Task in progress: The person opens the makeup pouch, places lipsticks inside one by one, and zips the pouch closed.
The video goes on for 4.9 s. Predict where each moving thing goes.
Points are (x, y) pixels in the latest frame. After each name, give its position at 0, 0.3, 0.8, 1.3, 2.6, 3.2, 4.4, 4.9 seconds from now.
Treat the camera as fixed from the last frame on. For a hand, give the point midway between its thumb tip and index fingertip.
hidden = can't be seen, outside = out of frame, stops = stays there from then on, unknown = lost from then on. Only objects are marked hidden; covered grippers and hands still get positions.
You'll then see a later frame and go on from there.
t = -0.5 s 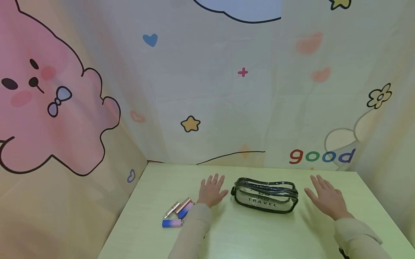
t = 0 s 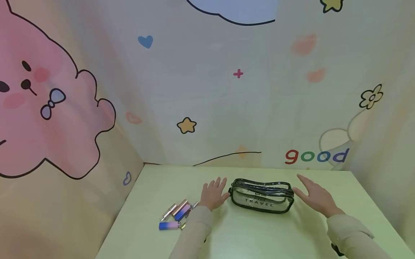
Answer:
clear travel makeup pouch with black trim: (261, 196) (261, 196) (261, 196) (261, 196) (262, 203) (263, 203) (265, 205) (267, 205)
left hand: (229, 181) (229, 183) (229, 184) (229, 185) (233, 191) (235, 194) (241, 196) (243, 197)
right hand: (292, 178) (287, 180) (280, 184) (281, 186) (282, 192) (285, 194) (282, 195) (285, 196)

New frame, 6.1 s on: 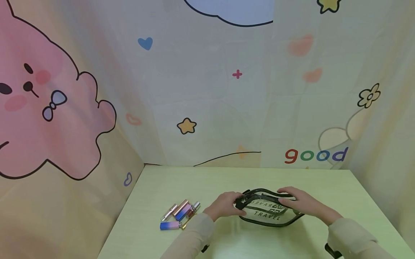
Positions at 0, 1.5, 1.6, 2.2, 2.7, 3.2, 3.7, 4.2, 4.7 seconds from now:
right hand: (275, 190) (249, 190) (249, 191) (246, 191) (246, 191) (247, 192) (249, 193) stops

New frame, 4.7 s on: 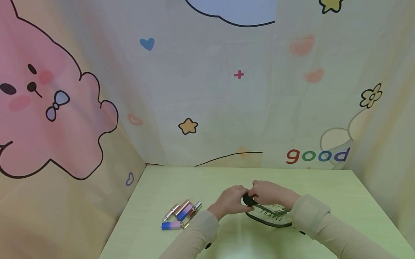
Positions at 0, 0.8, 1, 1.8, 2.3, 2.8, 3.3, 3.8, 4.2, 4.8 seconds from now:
left hand: (250, 198) (250, 199) (250, 199) (246, 200) (244, 202) (242, 203) (240, 200) (245, 192) (245, 195) (244, 196)
right hand: (253, 195) (251, 195) (252, 193) (250, 189) (252, 188) (255, 185) (256, 184) (253, 183) (252, 186) (251, 188)

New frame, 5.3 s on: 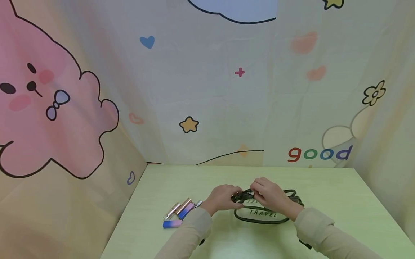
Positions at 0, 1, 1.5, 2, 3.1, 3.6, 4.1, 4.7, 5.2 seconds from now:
clear travel makeup pouch with black trim: (265, 205) (264, 204) (263, 204) (263, 204) (262, 203) (256, 204) (255, 203) stops
left hand: (242, 196) (239, 198) (238, 197) (238, 196) (238, 195) (232, 195) (232, 195) (231, 194) (226, 196)
right hand: (252, 188) (257, 191) (256, 190) (256, 190) (256, 191) (265, 190) (270, 190) (277, 189) (284, 190)

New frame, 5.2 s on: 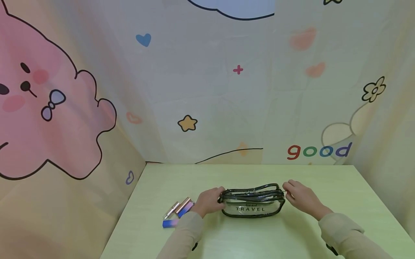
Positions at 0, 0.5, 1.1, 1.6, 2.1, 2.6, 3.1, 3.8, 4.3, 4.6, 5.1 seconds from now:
left hand: (226, 194) (225, 194) (225, 195) (225, 195) (225, 195) (225, 195) (225, 196) (225, 191) (227, 188) (228, 186) (232, 180)
right hand: (283, 188) (284, 189) (285, 189) (284, 191) (283, 194) (282, 197) (280, 197) (281, 185) (278, 178) (280, 177) (277, 179)

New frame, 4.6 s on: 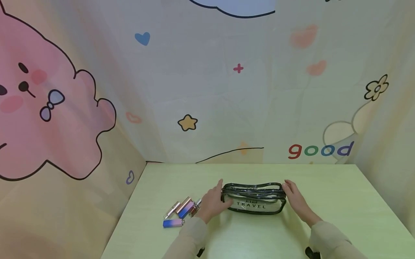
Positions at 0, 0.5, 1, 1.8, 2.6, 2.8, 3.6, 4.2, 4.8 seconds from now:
left hand: (229, 185) (232, 180) (231, 177) (236, 179) (235, 180) (235, 180) (236, 179) (231, 180) (229, 177)
right hand: (281, 177) (277, 179) (273, 175) (269, 185) (272, 186) stops

